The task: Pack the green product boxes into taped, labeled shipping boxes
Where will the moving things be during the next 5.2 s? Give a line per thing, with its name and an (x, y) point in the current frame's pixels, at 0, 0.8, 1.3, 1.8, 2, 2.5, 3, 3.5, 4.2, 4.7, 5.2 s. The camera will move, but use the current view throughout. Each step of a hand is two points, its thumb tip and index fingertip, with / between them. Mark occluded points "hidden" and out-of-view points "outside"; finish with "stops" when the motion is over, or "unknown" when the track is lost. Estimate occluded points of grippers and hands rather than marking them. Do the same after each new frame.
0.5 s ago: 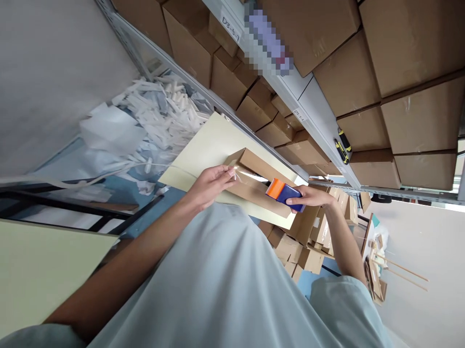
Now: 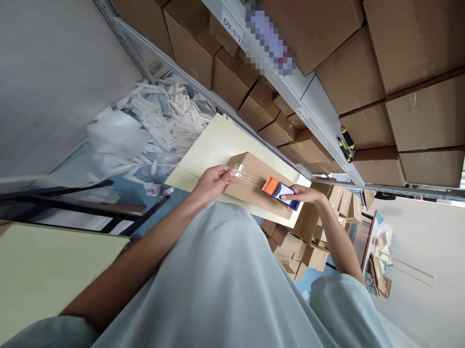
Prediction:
long brown cardboard shipping box: (257, 184) (253, 182) (251, 183) (252, 183) (252, 183) (253, 184) (260, 186) (248, 182) (245, 182) (243, 181) (257, 185)
orange and blue tape dispenser: (282, 192) (272, 188) (273, 190) (267, 188) (267, 188) (267, 189) (269, 189) (313, 210) (313, 216) (300, 211) (298, 211)
left hand: (241, 169)/(235, 172) (232, 162)/(228, 165) (234, 161)/(226, 165) (226, 162)/(217, 164) (233, 164)/(226, 167) (238, 167)/(236, 166) (241, 169)/(236, 162) (227, 165)/(221, 158) unknown
right hand: (281, 200)/(286, 204) (267, 192)/(276, 201) (269, 194)/(277, 202) (261, 192)/(272, 201) (260, 191)/(272, 201) (259, 192)/(271, 202) (257, 194)/(269, 198) (309, 218)/(316, 221) (311, 220)/(315, 224) (296, 215)/(299, 218) (293, 213)/(295, 213)

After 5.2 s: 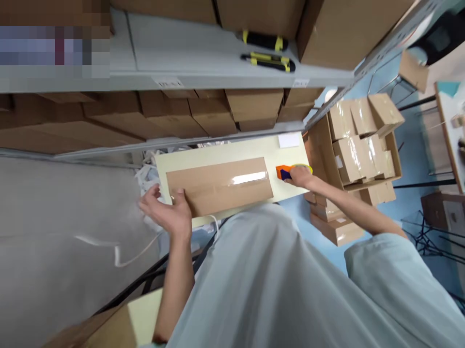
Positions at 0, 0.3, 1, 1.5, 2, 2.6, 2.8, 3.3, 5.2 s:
long brown cardboard shipping box: (220, 187) (204, 190) (204, 190) (219, 184) (219, 183) (224, 182) (214, 184) (219, 188) (217, 168)
orange and blue tape dispenser: (292, 173) (284, 140) (167, 34) (182, 36) stops
left hand: (181, 190)/(163, 185) (234, 155)/(237, 152) (172, 88)/(189, 94) (161, 188)/(145, 183) (197, 187)/(187, 187) (182, 177)/(166, 174) (209, 169)/(179, 155) (190, 173)/(162, 158) (178, 190)/(184, 182)
right hand: (285, 181)/(290, 178) (278, 150)/(288, 147) (179, 47)/(180, 40) (255, 126)/(258, 109) (255, 170)/(261, 161) (260, 164)/(272, 154) (230, 168)/(249, 146) (258, 161)/(275, 149) (262, 180)/(261, 171)

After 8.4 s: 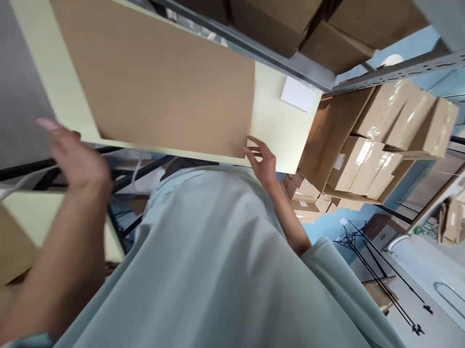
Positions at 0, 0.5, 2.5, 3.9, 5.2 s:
long brown cardboard shipping box: (163, 82) (162, 97) stops
white shipping label: (299, 94) (299, 94) (271, 86) (189, 180) outside
left hand: (33, 122)/(66, 123) (278, 103)/(272, 85) unknown
right hand: (244, 149)/(244, 139) (306, 111)/(308, 108) (279, 92)/(283, 75) (203, 191)/(222, 192) outside/(18, 167)

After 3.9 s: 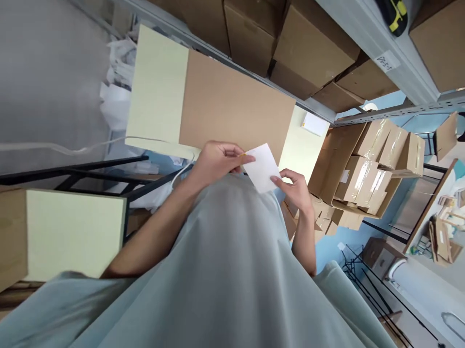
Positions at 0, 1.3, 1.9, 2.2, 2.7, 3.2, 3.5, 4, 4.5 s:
white shipping label: (262, 168) outside outside (84, 138) (95, 96) (61, 108) (64, 101) outside outside
left hand: (259, 157)/(245, 162) (104, 158)/(120, 162) (126, 149)/(146, 157) (104, 140)/(121, 146) unknown
right hand: (270, 177)/(274, 183) (152, 145)/(178, 147) (154, 150)/(151, 153) (181, 142)/(181, 145) (201, 124)/(208, 133) (176, 125)/(190, 137) (174, 124)/(190, 137) (98, 140)/(99, 143) (146, 119)/(177, 128)

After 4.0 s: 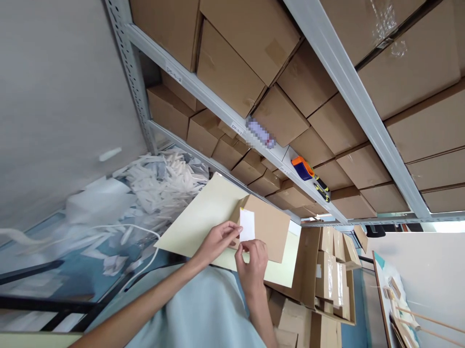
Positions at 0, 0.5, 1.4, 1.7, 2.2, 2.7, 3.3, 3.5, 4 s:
white shipping label: (247, 224) (247, 223) (268, 231) (266, 229) (266, 229) (267, 230) (267, 238) (272, 244) (274, 240)
left hand: (244, 228)/(240, 232) (241, 228)/(236, 232) (259, 163)/(260, 156) (262, 138)/(263, 126) (261, 136)/(259, 124) (260, 137)/(258, 122) (272, 215)/(271, 217) (268, 233)/(266, 237) (269, 239)/(262, 242)
right hand: (243, 246)/(237, 248) (259, 235)/(258, 238) (277, 241)/(273, 247) (275, 239)/(271, 245) (276, 238)/(272, 245) (277, 240)/(274, 246) (279, 246)/(277, 251) (283, 253)/(282, 258) (287, 245)/(288, 249)

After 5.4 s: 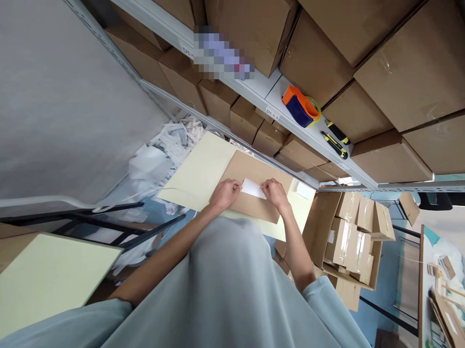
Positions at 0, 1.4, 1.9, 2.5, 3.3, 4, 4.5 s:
long brown cardboard shipping box: (253, 188) (253, 188) (253, 188) (253, 188) (248, 187) (250, 196) (267, 327)
white shipping label: (254, 189) (252, 188) (255, 188) (255, 189) (251, 188) (266, 188) hidden
left hand: (237, 187)/(241, 187) (248, 177)/(250, 178) (249, 198)/(254, 184) (247, 191)/(252, 179) (222, 186)/(208, 173) (214, 182)/(212, 184) unknown
right hand: (263, 187)/(263, 190) (265, 185)/(265, 182) (255, 198)/(258, 185) (262, 193)/(266, 182) (273, 200)/(282, 193) (278, 230)/(289, 225) outside

